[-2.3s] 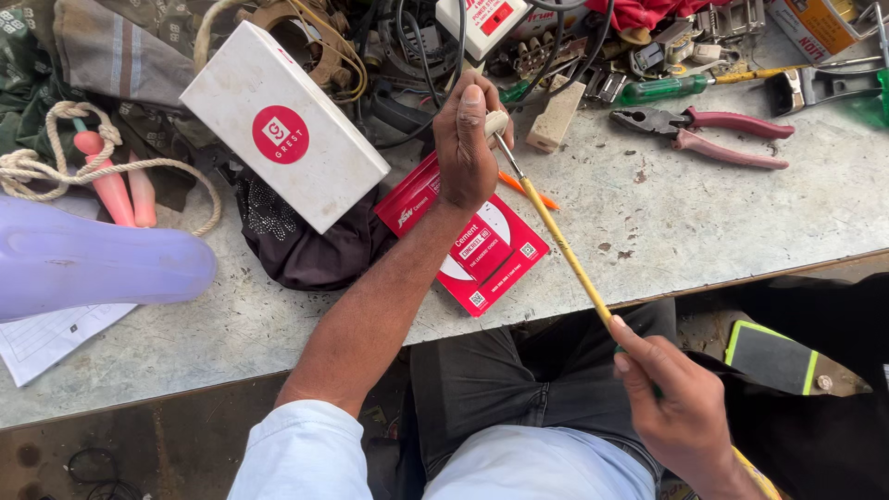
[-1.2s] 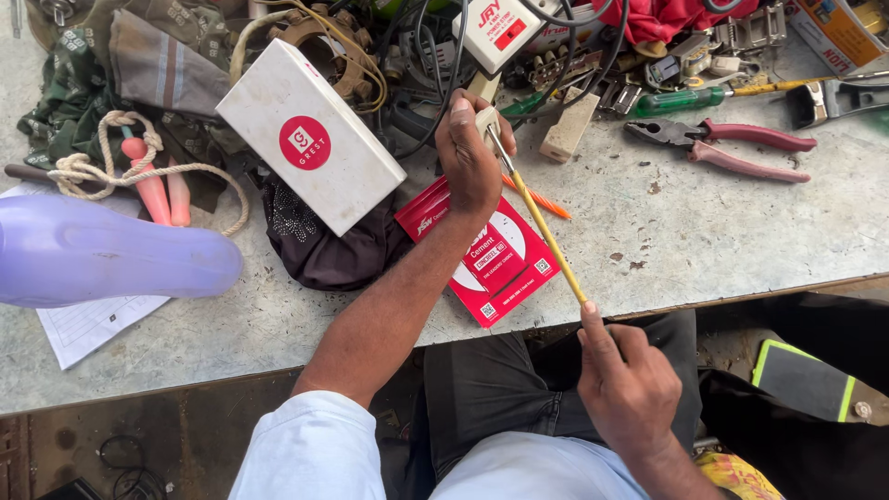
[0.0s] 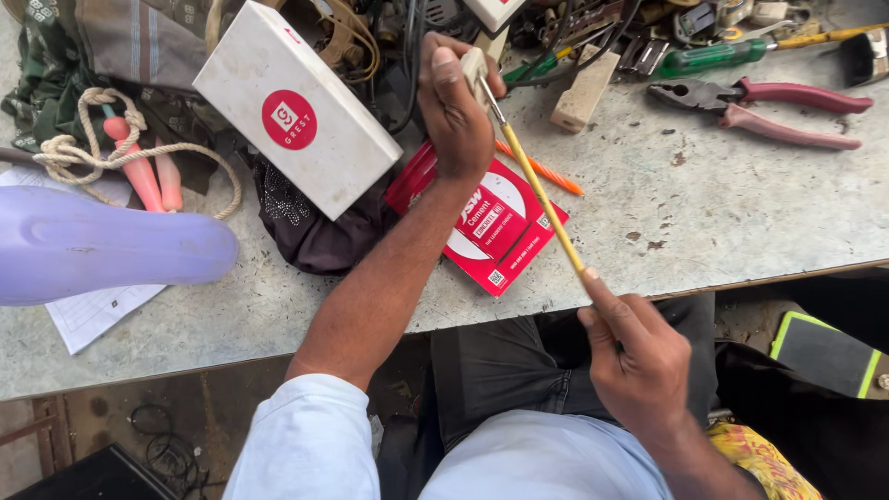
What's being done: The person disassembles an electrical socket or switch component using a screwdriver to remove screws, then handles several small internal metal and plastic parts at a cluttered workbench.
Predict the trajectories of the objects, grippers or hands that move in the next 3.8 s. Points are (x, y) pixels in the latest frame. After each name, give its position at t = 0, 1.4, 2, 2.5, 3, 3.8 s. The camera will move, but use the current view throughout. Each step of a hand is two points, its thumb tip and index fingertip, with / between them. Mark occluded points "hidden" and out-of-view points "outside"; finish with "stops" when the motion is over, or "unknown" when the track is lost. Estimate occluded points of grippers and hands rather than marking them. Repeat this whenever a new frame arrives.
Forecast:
long yellow screwdriver with green handle: (558, 229) (634, 227) (570, 231) (592, 212) (554, 225) (646, 202)
small off-white electrical socket component: (474, 71) (504, 83) (484, 81) (485, 85) (479, 78) (498, 82)
left hand: (438, 57)/(474, 68) (486, 65)/(499, 76) (451, 60)/(486, 80) (451, 57)/(487, 78) (445, 46)/(485, 71) (480, 50)/(505, 84)
right hand: (585, 313)/(589, 273) (733, 335)/(686, 274) (599, 319)/(609, 278) (619, 306)/(626, 267) (587, 323)/(589, 286) (736, 287)/(710, 250)

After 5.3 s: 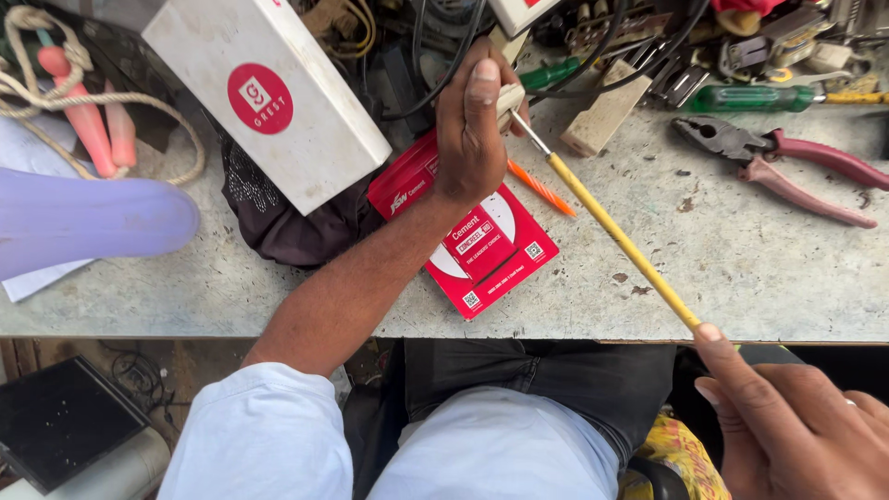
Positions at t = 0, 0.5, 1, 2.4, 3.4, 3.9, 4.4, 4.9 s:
long yellow screwdriver with green handle: (647, 269) (726, 261) (653, 291) (629, 291) (597, 276) stops
small off-white electrical socket component: (508, 101) (520, 101) (532, 101) (539, 85) (532, 77) (532, 82) (535, 77) (538, 75)
right hand: (706, 379)/(705, 332) (811, 453)/(822, 435) (726, 440)/(741, 410) (664, 407)/(674, 371) (616, 373)/(630, 339) (605, 382)/(617, 341) (605, 386)/(618, 346) (608, 387)/(622, 346)

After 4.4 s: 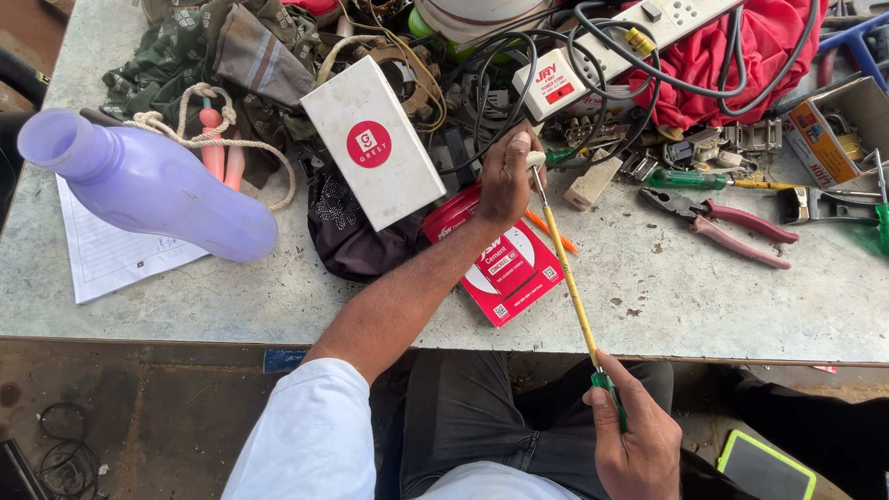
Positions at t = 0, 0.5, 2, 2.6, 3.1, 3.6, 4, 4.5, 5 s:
long yellow screwdriver with green handle: (578, 301) (582, 302) (600, 304) (599, 289) (587, 302) (584, 308) (580, 314) (594, 303) (590, 301)
right hand: (597, 390)/(605, 355) (600, 389)/(608, 354) (626, 395)/(630, 356) (631, 375)/(634, 345) (627, 384)/(619, 354) (625, 377)/(603, 350) (620, 372)/(584, 360) (614, 373)/(645, 366) (605, 374)/(628, 365)

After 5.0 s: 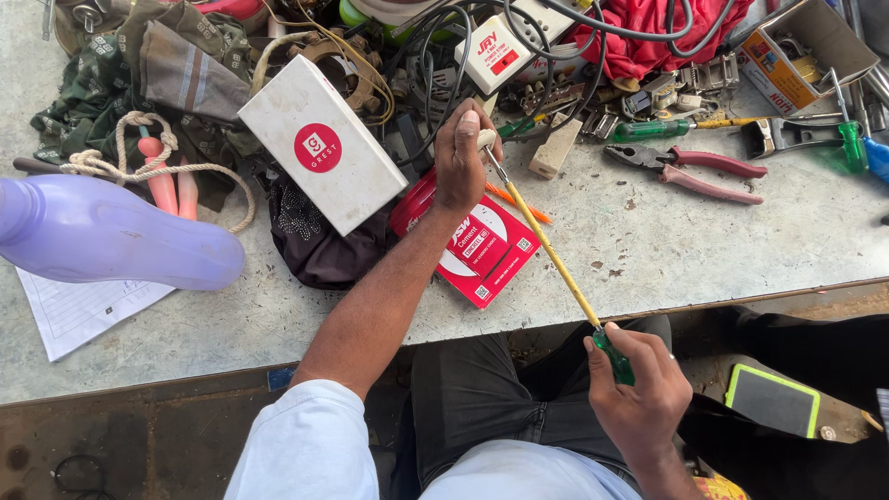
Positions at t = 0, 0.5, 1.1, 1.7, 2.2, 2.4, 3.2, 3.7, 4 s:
long yellow screwdriver with green handle: (563, 269) (557, 269) (570, 282) (557, 281) (546, 281) (548, 289) (556, 288) (553, 285) (544, 281)
small off-white electrical socket component: (486, 140) (484, 132) (481, 135) (475, 140) (469, 146) (472, 146) (478, 146) (475, 148) (465, 146)
left hand: (464, 115)/(488, 137) (461, 109)/(487, 127) (454, 105)/(486, 127) (450, 100)/(482, 126) (444, 105)/(475, 134) (447, 108)/(477, 135) (459, 105)/(481, 126) (456, 107)/(481, 136) (445, 107)/(470, 136)
right hand: (587, 341)/(608, 328) (602, 338)/(594, 320) (595, 348)/(611, 331) (586, 349)/(593, 324) (581, 352)/(582, 318) (594, 351)/(579, 324) (585, 362)/(590, 326) (582, 360)/(585, 324) (574, 364)/(575, 327)

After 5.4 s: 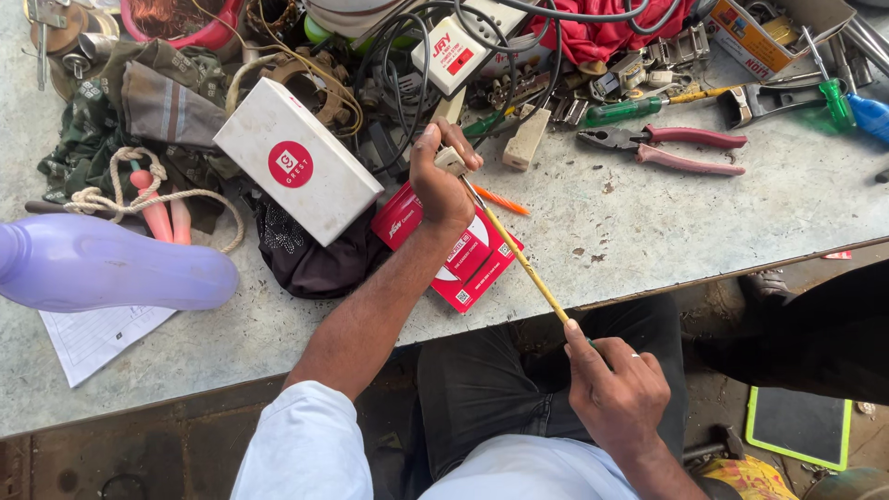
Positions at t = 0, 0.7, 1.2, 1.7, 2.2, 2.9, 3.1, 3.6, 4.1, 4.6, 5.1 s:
long yellow screwdriver with green handle: (538, 281) (552, 272) (556, 278) (539, 276) (538, 279) (539, 279) (538, 283) (565, 260) (537, 263) (545, 273) (531, 264)
left hand: (428, 127)/(454, 154) (415, 115)/(453, 137) (418, 120)/(450, 146) (418, 118)/(451, 145) (423, 126)/(452, 152) stops
right hand: (574, 347)/(573, 323) (592, 343)/(593, 313) (605, 355)/(595, 313) (573, 348)/(571, 316) (576, 342)/(574, 316) (569, 345)/(569, 319) (563, 359)/(565, 320) (597, 335)/(587, 298) (582, 333)/(574, 304) (576, 347)/(581, 311) (563, 339)/(566, 306)

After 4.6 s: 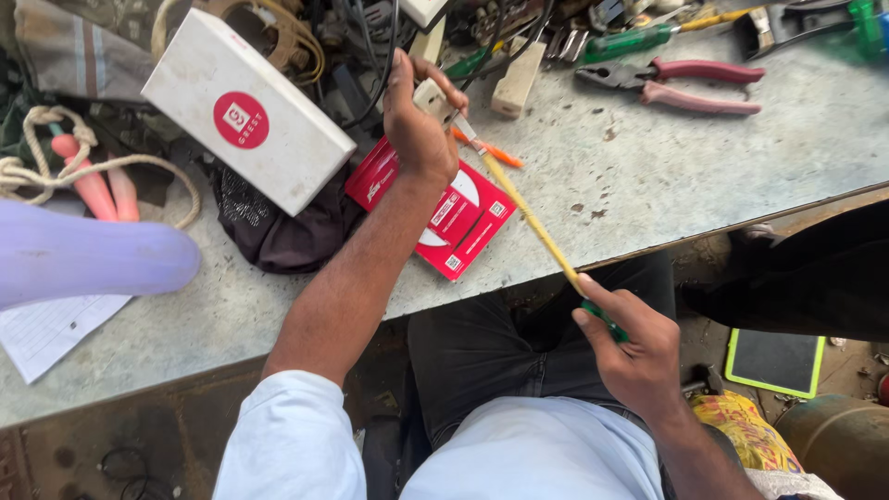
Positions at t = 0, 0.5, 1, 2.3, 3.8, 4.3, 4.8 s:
long yellow screwdriver with green handle: (542, 232) (525, 223) (549, 244) (568, 218) (568, 236) (575, 192) (498, 252)
small off-white electrical socket component: (433, 103) (435, 100) (445, 99) (420, 106) (429, 118) (430, 116) (407, 107)
left hand: (393, 54)/(432, 82) (398, 58)/(442, 89) (410, 50)/(447, 93) (385, 64)/(428, 97) (408, 77)/(438, 113) (410, 73)/(436, 110) (376, 80)/(414, 100)
right hand: (575, 312)/(581, 273) (561, 303)/(565, 268) (600, 316)/(583, 281) (654, 289)/(640, 256) (644, 312)/(629, 269) (652, 264)/(639, 238) (552, 317)/(553, 283)

